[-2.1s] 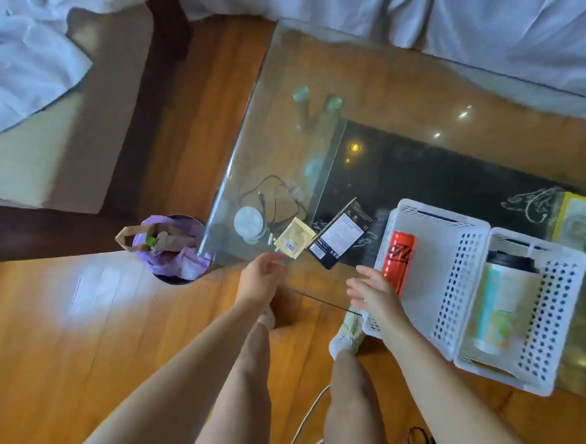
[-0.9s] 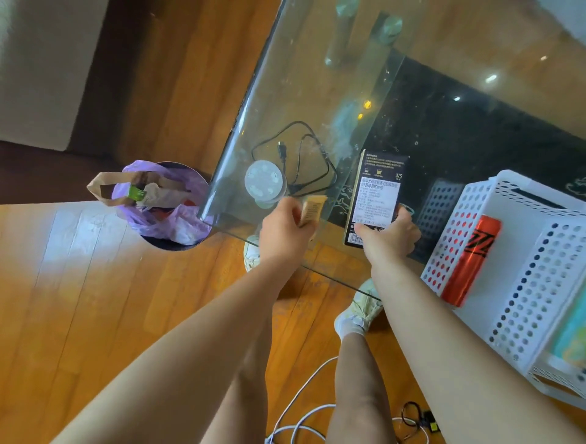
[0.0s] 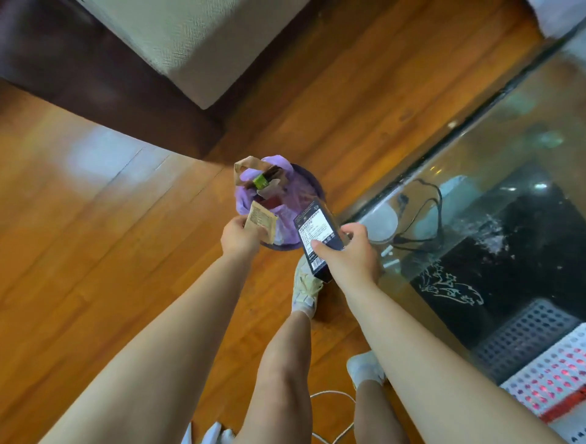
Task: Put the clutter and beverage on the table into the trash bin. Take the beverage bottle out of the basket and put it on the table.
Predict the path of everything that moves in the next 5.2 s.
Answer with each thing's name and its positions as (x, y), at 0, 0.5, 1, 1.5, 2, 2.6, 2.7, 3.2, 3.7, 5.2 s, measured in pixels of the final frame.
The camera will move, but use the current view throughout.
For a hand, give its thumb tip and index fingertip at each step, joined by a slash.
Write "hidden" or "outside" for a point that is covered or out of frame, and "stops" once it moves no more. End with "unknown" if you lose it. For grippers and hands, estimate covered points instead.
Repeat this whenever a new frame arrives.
small gold sachet: (261, 222) (288, 199) hidden hidden hidden hidden hidden hidden hidden hidden
black box with white label: (320, 238) (301, 193) (301, 193) (301, 193) (301, 193) (301, 193) (301, 193) (301, 193) hidden hidden
red soda can: (564, 406) (564, 406) (564, 406) (564, 406) (573, 391) outside outside (306, 347) (234, 228) (252, 229)
paper cup with black lid and straw: outside outside outside outside outside outside outside (472, 331) (303, 211) (278, 215)
left hand: (264, 231)/(260, 219) (270, 249)/(267, 237) outside outside (585, 416)/(585, 369) outside outside (324, 370)/(266, 305) (236, 240)/(203, 211) (122, 415)/(136, 391)
right hand: (316, 238)/(340, 228) (348, 286)/(349, 266) outside outside outside outside outside (446, 355)/(563, 294) (274, 234)/(325, 187) (305, 315)/(304, 295)

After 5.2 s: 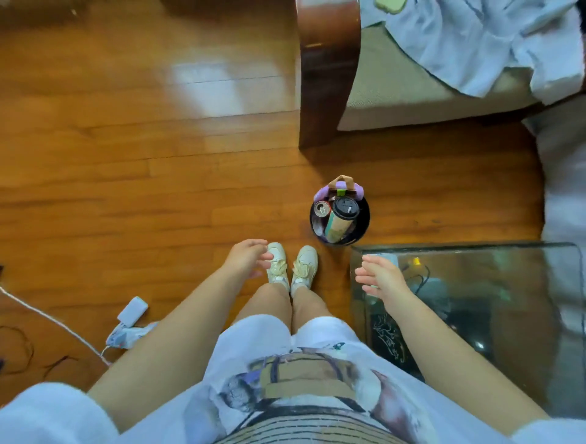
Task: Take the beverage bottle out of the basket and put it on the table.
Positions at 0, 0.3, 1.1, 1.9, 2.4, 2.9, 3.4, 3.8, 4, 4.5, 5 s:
left hand: (264, 246)/(268, 242) (186, 294)/(189, 288) (0, 286)/(21, 284) outside outside outside outside outside outside outside outside
right hand: (363, 265)/(360, 259) (316, 253)/(313, 256) (93, 170)/(96, 171) outside outside outside outside outside outside outside outside

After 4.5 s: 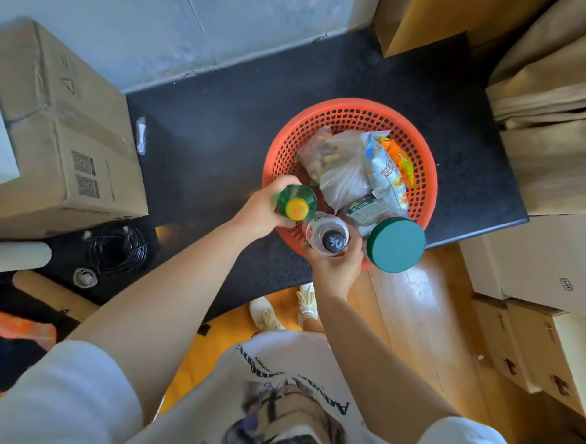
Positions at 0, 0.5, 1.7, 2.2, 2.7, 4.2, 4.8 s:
green Sprite bottle with yellow cap: (296, 201) (222, 216) outside outside outside outside outside
white and pink drink bottle with black cap: (327, 234) (345, 266) outside outside outside outside outside
left hand: (294, 227)/(300, 185) (223, 244)/(218, 190) outside outside outside outside outside
right hand: (301, 244)/(338, 222) (301, 284)/(370, 241) outside outside outside outside outside

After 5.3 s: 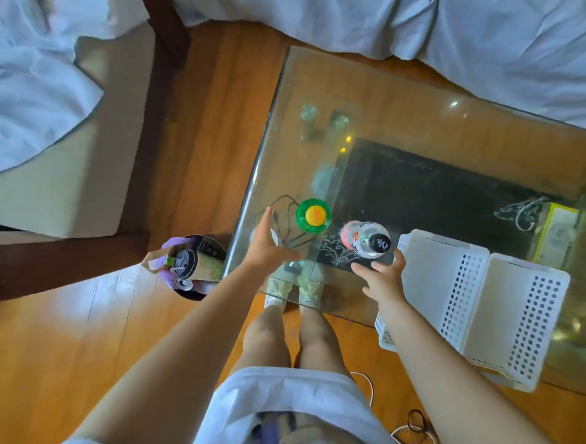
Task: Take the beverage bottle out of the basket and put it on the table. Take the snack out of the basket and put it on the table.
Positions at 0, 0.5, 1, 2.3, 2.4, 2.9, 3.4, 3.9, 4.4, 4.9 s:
left hand: (303, 256)/(269, 210) (187, 375)/(190, 365) outside outside outside outside outside outside outside outside
right hand: (351, 265)/(389, 246) (303, 325)/(301, 313) outside outside outside outside outside outside outside outside

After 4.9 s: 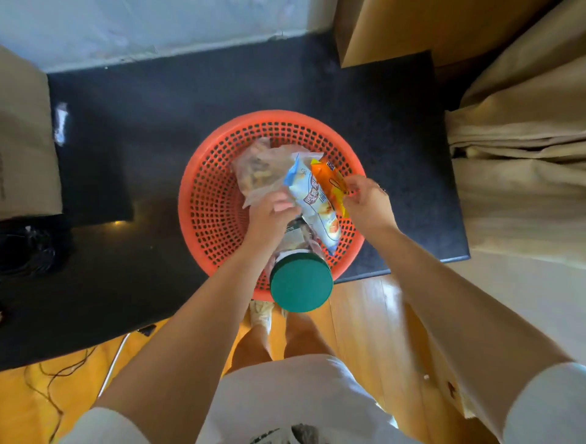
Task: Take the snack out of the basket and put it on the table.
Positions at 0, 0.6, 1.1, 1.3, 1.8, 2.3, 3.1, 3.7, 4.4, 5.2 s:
light blue snack packet: (313, 201) (314, 204) (321, 180) (346, 205) (239, 406) outside outside outside outside outside
orange and yellow snack packet: (330, 186) (335, 194) (368, 172) (421, 219) outside outside outside outside outside outside
left hand: (300, 211)/(297, 201) (324, 199)/(317, 188) (353, 155)/(337, 147) (378, 164)/(366, 157) (275, 363)/(304, 343) outside outside outside outside outside
right hand: (349, 197)/(341, 179) (324, 176)/(324, 163) (377, 163)/(349, 161) (436, 205)/(380, 183) outside outside outside outside outside outside

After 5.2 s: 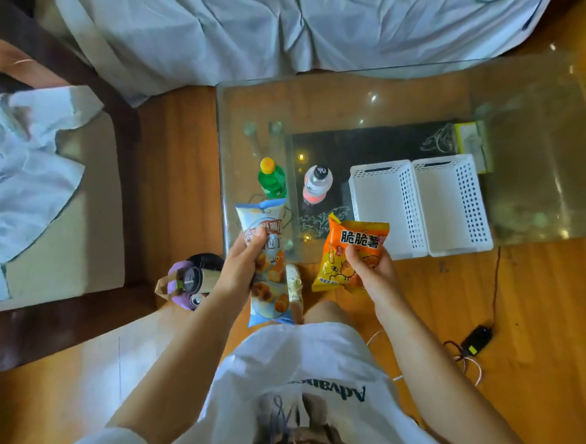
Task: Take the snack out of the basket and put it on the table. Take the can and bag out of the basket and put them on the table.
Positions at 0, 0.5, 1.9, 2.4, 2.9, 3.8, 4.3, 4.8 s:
light blue snack packet: (266, 262) (285, 228) (268, 265) hidden hidden hidden hidden hidden
orange and yellow snack packet: (351, 254) (323, 230) (298, 262) hidden hidden hidden hidden hidden
left hand: (264, 230)/(277, 231) (288, 219)/(290, 225) (244, 433)/(244, 423) outside outside outside outside outside
right hand: (345, 245)/(351, 243) (317, 233)/(326, 230) (283, 309)/(285, 309) outside outside outside outside outside

